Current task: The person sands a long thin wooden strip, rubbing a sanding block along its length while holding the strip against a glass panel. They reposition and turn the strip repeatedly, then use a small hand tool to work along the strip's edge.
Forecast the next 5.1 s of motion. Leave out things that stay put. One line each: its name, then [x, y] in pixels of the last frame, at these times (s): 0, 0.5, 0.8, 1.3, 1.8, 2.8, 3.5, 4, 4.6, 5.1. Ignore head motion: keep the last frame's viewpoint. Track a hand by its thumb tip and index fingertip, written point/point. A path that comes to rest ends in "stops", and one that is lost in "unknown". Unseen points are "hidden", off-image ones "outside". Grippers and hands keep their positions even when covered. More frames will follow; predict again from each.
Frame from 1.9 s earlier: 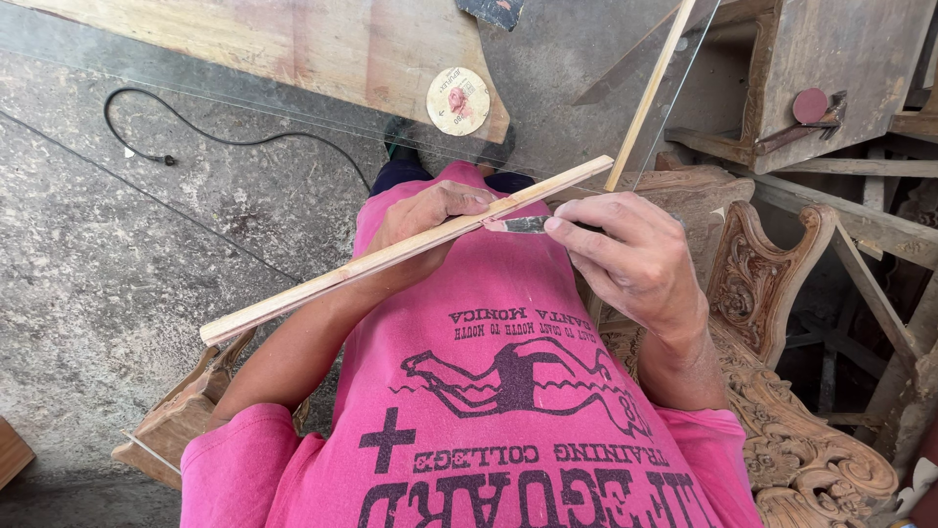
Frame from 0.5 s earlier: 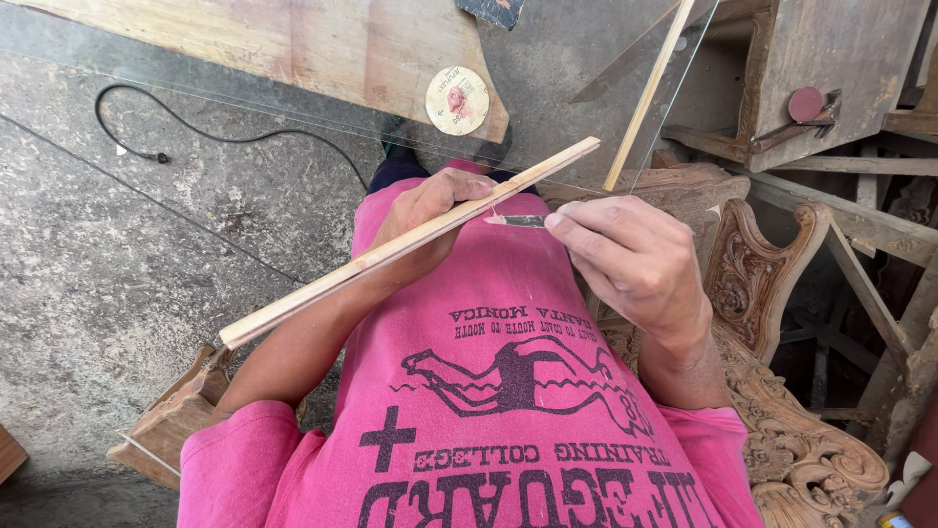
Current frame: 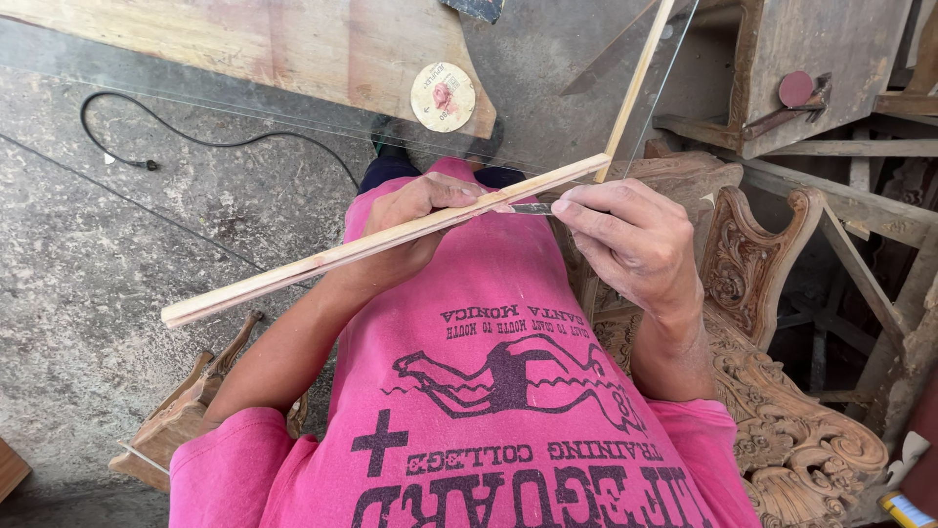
long thin grooved wooden strip: [387, 239] [385, 226] [389, 227] [362, 163] [375, 144] [382, 133] [282, 178] [206, 204] [220, 221] [225, 257]
small putty knife: [545, 208] [547, 216] [546, 199] [540, 156] [478, 124] [488, 131] [564, 134] [562, 192] [548, 210] [551, 206]
left hand: [470, 215]/[464, 204] [465, 216]/[463, 206] [467, 203]/[456, 186] [414, 122]/[410, 117] [405, 114]/[397, 96] [424, 104]/[420, 91] [415, 168]/[397, 153] [416, 195]/[403, 181] [427, 216]/[417, 202] [425, 218]/[411, 207]
right hand: [568, 225]/[562, 208] [569, 224]/[564, 208] [557, 206]/[557, 184] [546, 169]/[546, 152] [494, 135]/[481, 119] [501, 132]/[486, 119] [530, 149]/[543, 133] [564, 193]/[570, 174] [562, 221]/[564, 211] [563, 221]/[567, 206]

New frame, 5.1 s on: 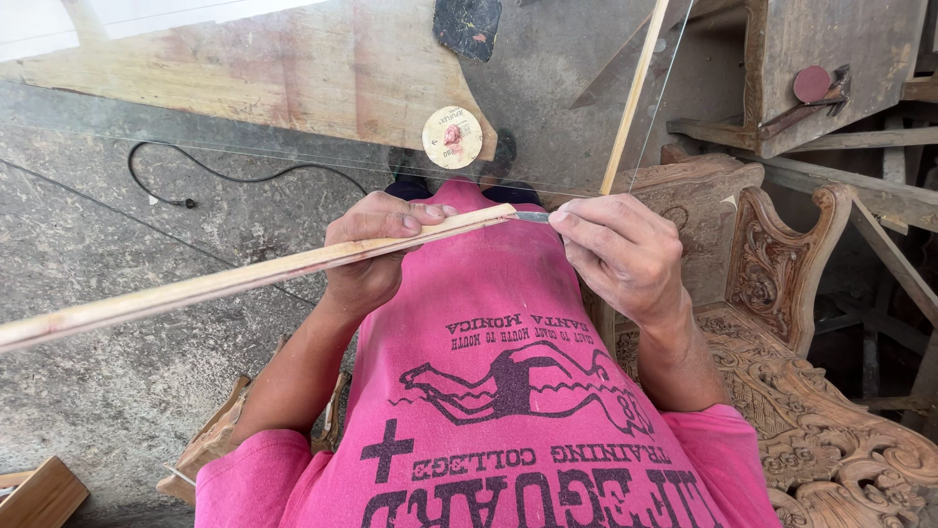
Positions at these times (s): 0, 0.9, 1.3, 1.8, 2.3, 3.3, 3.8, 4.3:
long thin grooved wooden strip: [242, 279] [252, 335] [266, 348] [306, 357] [283, 350] [292, 329] [291, 328] [319, 333]
small putty knife: [545, 217] [555, 206] [548, 204] [541, 204] [528, 207] [511, 209] [512, 191] [522, 189]
left hand: [425, 234]/[410, 225] [415, 222]/[407, 222] [427, 230]/[420, 227] [441, 238]/[437, 228] [436, 221]/[424, 219] [438, 198]/[412, 188] [434, 194]/[411, 186] [440, 201]/[417, 199]
right hand: [558, 230]/[559, 216] [566, 231]/[558, 211] [565, 228]/[554, 209] [559, 227]/[547, 206] [544, 230]/[536, 212] [511, 233]/[518, 205] [519, 209]/[516, 186] [529, 205]/[534, 168]

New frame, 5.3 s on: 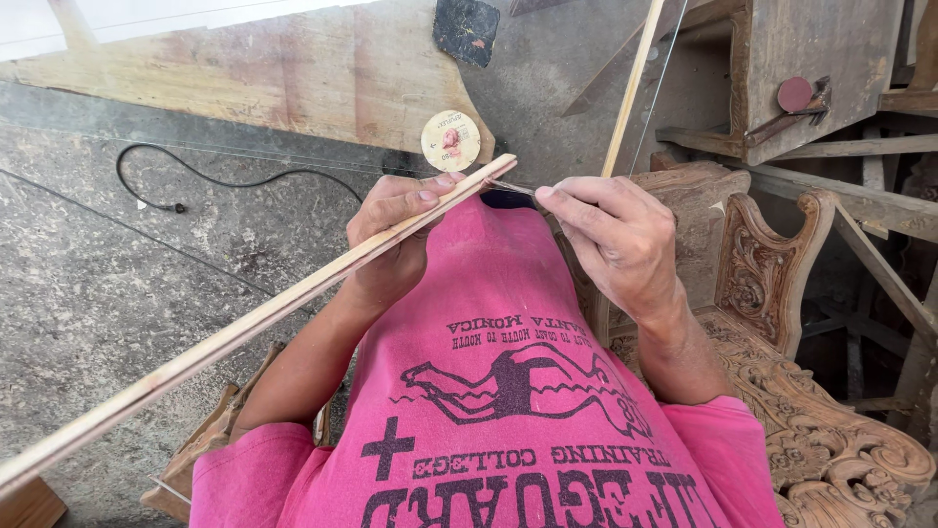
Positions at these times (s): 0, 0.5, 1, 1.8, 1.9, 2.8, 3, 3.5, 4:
long thin grooved wooden strip: [256, 320] [258, 322] [350, 354] [258, 331] [282, 346] [265, 328] [266, 331] [280, 348] [263, 301]
small putty knife: [531, 192] [542, 193] [534, 203] [540, 204] [545, 199] [507, 197] [506, 198] [526, 194] [542, 191]
left hand: [440, 203]/[429, 195] [448, 216]/[435, 208] [468, 237]/[467, 209] [448, 203]/[437, 197] [453, 206]/[436, 201] [454, 198]/[435, 188] [453, 198]/[432, 187] [456, 198]/[436, 189] [450, 200]/[440, 191]
right hand: [553, 211]/[546, 191] [562, 213]/[554, 194] [567, 245]/[546, 204] [556, 215]/[553, 188] [559, 214]/[556, 187] [508, 226]/[508, 204] [509, 230]/[503, 204] [545, 211]/[541, 183] [565, 210]/[557, 189]

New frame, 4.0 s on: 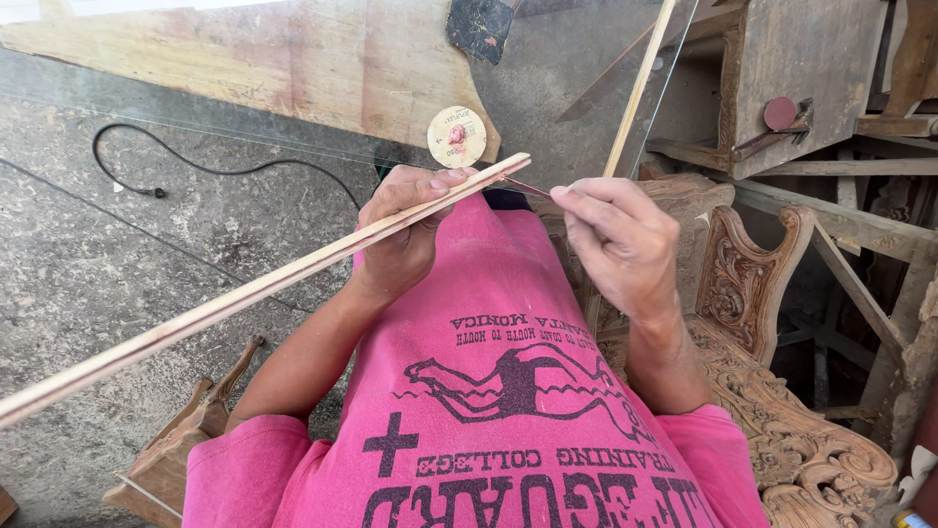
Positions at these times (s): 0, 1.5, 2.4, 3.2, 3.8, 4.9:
long thin grooved wooden strip: [256, 289] [317, 348] [324, 342] [276, 325] [304, 142] [293, 170]
small putty knife: [544, 192] [570, 201] [539, 216] [519, 222] [497, 155] [509, 176]
left hand: [451, 196]/[443, 186] [469, 221]/[466, 214] [468, 209]/[465, 201] [449, 195]/[429, 189] [391, 99]/[386, 89] [415, 124]/[407, 113]
right hand: [564, 212]/[559, 190] [595, 237]/[582, 207] [568, 250]/[554, 221] [538, 231]/[541, 201] [510, 166]/[502, 143] [520, 186]/[514, 170]

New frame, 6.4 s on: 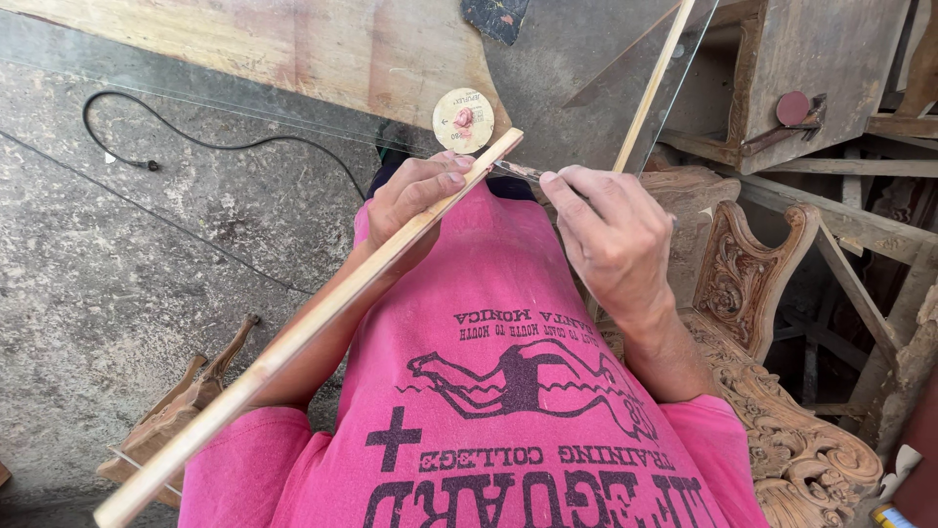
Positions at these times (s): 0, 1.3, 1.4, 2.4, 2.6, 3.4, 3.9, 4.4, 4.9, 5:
long thin grooved wooden strip: [311, 326] [342, 307] [340, 308] [329, 312] [333, 309] [387, 328] [411, 324] [335, 295] [329, 293] [339, 296]
small putty knife: [533, 175] [531, 167] [523, 175] [498, 172] [508, 179] [525, 174] [515, 183] [532, 172] [521, 178] [523, 176]
left hand: [463, 189]/[457, 178] [463, 163]/[452, 157] [462, 161]/[451, 155] [463, 153]/[454, 144] [460, 153]/[452, 149] [477, 181]/[472, 152] [477, 179]/[476, 152] [475, 162]/[462, 145] [472, 162]/[452, 155] [469, 163]/[450, 157]
right hand: [556, 199]/[550, 176] [547, 189]/[547, 156] [540, 193]/[539, 160] [506, 210]/[504, 185] [530, 214]/[518, 186] [553, 216]/[536, 176] [548, 235]/[523, 190] [550, 195]/[545, 163] stops

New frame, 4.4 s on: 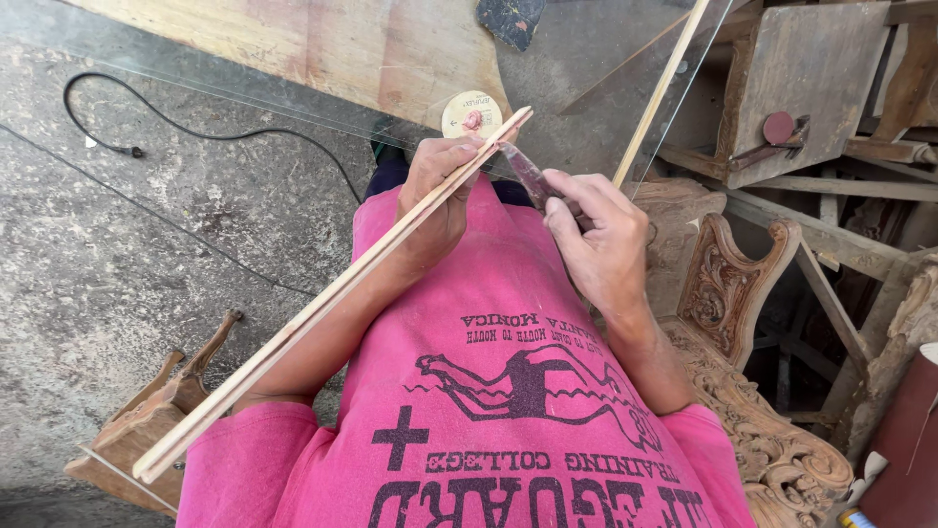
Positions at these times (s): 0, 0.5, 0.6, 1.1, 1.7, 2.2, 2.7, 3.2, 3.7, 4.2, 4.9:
long thin grooved wooden strip: [334, 292] [328, 290] [338, 293] [329, 159] [356, 151] [337, 162] [331, 166] [362, 168] [359, 244] [360, 250] [365, 257]
small putty knife: [535, 179] [524, 185] [526, 182] [534, 147] [498, 143] [519, 166] [558, 158] [645, 152] [587, 190] [575, 189] [583, 182]
left hand: [480, 166]/[469, 149] [477, 166]/[458, 158] [474, 167]/[456, 160] [433, 102]/[421, 96] [461, 111]/[449, 104] [440, 115]/[428, 103] [443, 161]/[430, 144] [441, 179]/[431, 156] [467, 201]/[459, 183] [472, 205]/[465, 189] [472, 201]/[468, 190]
right hand: [552, 202]/[548, 171] [543, 207]/[541, 174] [547, 205]/[544, 173] [545, 170]/[541, 145] [513, 161]/[504, 140] [530, 175]/[526, 161] [559, 174]/[569, 157] [582, 159]/[614, 147] [595, 200]/[603, 182] [600, 205]/[593, 189] [611, 211]/[600, 185]

